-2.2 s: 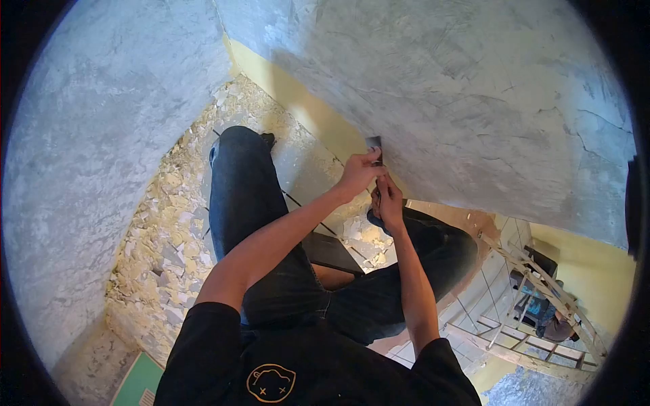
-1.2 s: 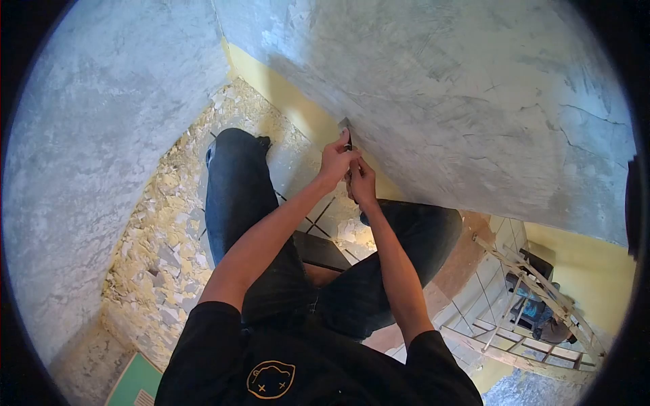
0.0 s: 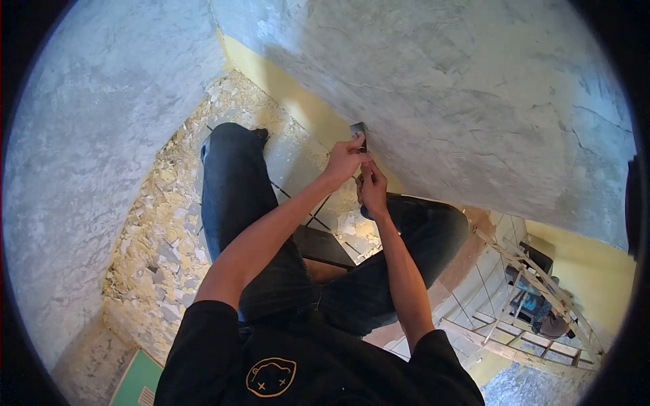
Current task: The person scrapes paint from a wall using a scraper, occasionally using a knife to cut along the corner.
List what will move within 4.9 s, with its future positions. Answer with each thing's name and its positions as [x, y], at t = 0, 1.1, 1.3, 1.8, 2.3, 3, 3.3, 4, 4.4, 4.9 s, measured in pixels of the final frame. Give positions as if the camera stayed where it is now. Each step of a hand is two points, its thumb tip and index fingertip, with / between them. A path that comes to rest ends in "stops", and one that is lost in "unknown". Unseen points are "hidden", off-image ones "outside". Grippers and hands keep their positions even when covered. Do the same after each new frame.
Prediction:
metal paint scraper with dark handle: [363, 149] [363, 149] [362, 149] [361, 147] [360, 146] [350, 139] [368, 158] [362, 148] [369, 160] [370, 159]
left hand: [370, 152]/[373, 148] [369, 155]/[369, 137] [367, 154]/[366, 135] [369, 151]/[362, 135] [365, 148]/[360, 132] [359, 144]/[357, 129] [372, 160]/[368, 140] [371, 155]/[363, 129] [376, 168]/[371, 142] [378, 165]/[371, 140]
right hand: [365, 164]/[363, 156] [365, 162]/[365, 152] [363, 164]/[361, 155] [366, 161]/[365, 152] [362, 163]/[363, 153] [354, 150]/[353, 141] [368, 171]/[367, 160] [364, 162]/[365, 152] [370, 172]/[367, 162] [370, 173]/[368, 163]

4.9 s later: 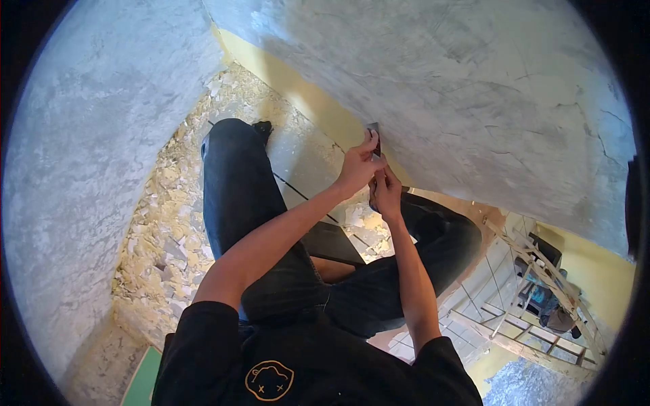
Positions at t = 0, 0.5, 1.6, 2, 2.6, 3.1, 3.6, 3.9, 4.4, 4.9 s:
metal paint scraper with dark handle: [377, 152] [374, 151] [371, 147] [364, 139] [364, 141] [349, 128] [362, 138] [370, 148] stops
left hand: [385, 158]/[377, 131] [380, 156]/[373, 129] [377, 154]/[370, 128] [375, 147]/[363, 120] [372, 145]/[359, 118] [358, 132]/[344, 106] [372, 144]/[358, 114] [378, 155]/[368, 124] stops
right hand: [377, 167]/[375, 155] [375, 166]/[369, 158] [373, 162]/[370, 151] [368, 154]/[367, 143] [365, 155]/[362, 145] [354, 142]/[353, 130] [364, 153]/[364, 141] [373, 162]/[369, 150] [368, 161]/[370, 147] [368, 160]/[367, 146]

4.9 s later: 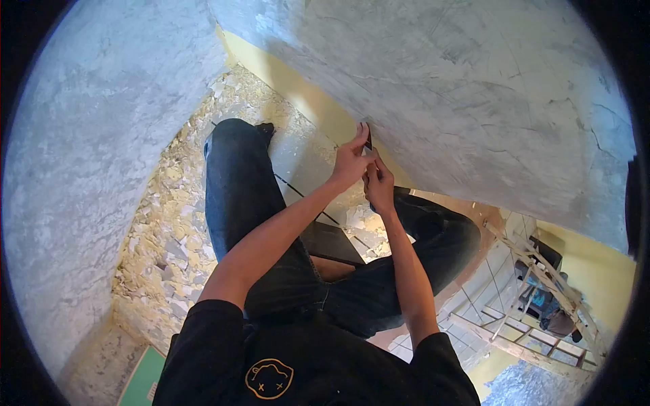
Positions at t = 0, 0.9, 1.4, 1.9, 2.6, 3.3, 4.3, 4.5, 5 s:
metal paint scraper with dark handle: [368, 148] [358, 135] [358, 135] [363, 142] [349, 128] [345, 128] [357, 134] stops
left hand: [374, 154]/[365, 124] [366, 140]/[352, 110] [369, 142]/[356, 112] [372, 148]/[361, 117] [360, 135]/[342, 103] [357, 132]/[337, 102] [369, 140]/[348, 108] stops
right hand: [369, 161]/[368, 147] [361, 149]/[361, 138] [361, 148]/[362, 137] [366, 151]/[362, 143] [354, 140]/[354, 127] [347, 142]/[349, 128] [360, 146]/[360, 136] [359, 149]/[356, 139] [355, 148]/[355, 137]

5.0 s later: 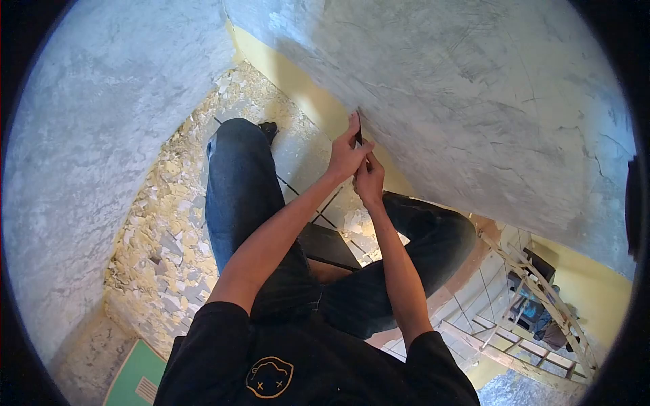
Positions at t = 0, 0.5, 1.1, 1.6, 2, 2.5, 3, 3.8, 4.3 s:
left hand: [373, 145]/[354, 115] [367, 135]/[345, 104] [374, 150]/[357, 118] [375, 149]/[357, 116] [367, 136]/[344, 107] [375, 140]/[353, 109] stops
right hand: [360, 154]/[360, 143] [349, 145]/[350, 134] [363, 158]/[361, 147] [362, 158]/[360, 149] [352, 146]/[351, 135] [360, 154]/[360, 144] [358, 154]/[356, 146] [358, 148]/[354, 141] [361, 143]/[357, 137]

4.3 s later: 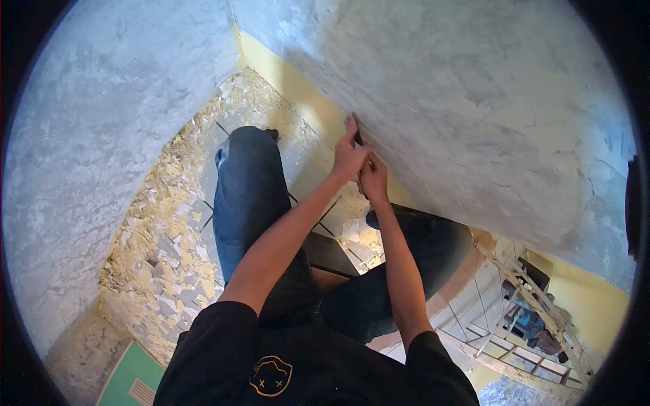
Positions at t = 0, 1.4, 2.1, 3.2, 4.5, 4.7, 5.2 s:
left hand: [373, 147]/[353, 118] [368, 152]/[360, 130] [362, 148]/[356, 124] [361, 146]/[358, 133] [358, 146]/[353, 126] [356, 139]/[351, 121] [356, 138]/[352, 120]
right hand: [363, 155]/[360, 148] [359, 165]/[364, 151] [352, 160]/[362, 146] [357, 163]/[360, 152] [353, 164]/[356, 155] [356, 153]/[359, 141] [354, 156]/[359, 142]

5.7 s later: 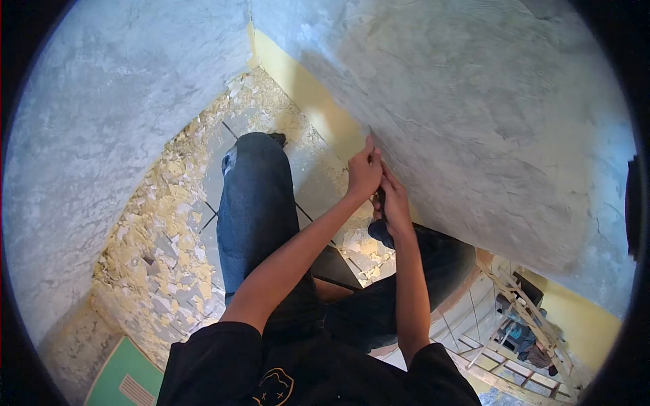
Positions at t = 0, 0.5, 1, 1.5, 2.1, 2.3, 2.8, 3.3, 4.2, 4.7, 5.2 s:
metal paint scraper with dark handle: [372, 159] [370, 158] [376, 167] [369, 164] [356, 149] [365, 163] [363, 153] [364, 152] [362, 151] [363, 147] [365, 152]
left hand: [377, 151]/[369, 134] [375, 147]/[376, 154] [384, 160]/[380, 142] [379, 155]/[371, 138] [363, 138]/[356, 121] [373, 153]/[369, 134] [373, 148]/[373, 137] [371, 145]/[368, 137] [369, 150]/[365, 135] [369, 143]/[366, 129] [368, 143]/[366, 136]
right hand: [383, 174]/[377, 162] [378, 173]/[374, 162] [378, 176]/[371, 179] [378, 165]/[363, 178] [365, 150]/[349, 160] [373, 165]/[356, 173] [372, 160]/[357, 173] [368, 160]/[354, 170] [365, 160]/[355, 167] [362, 159]/[354, 163] [367, 158]/[356, 165]

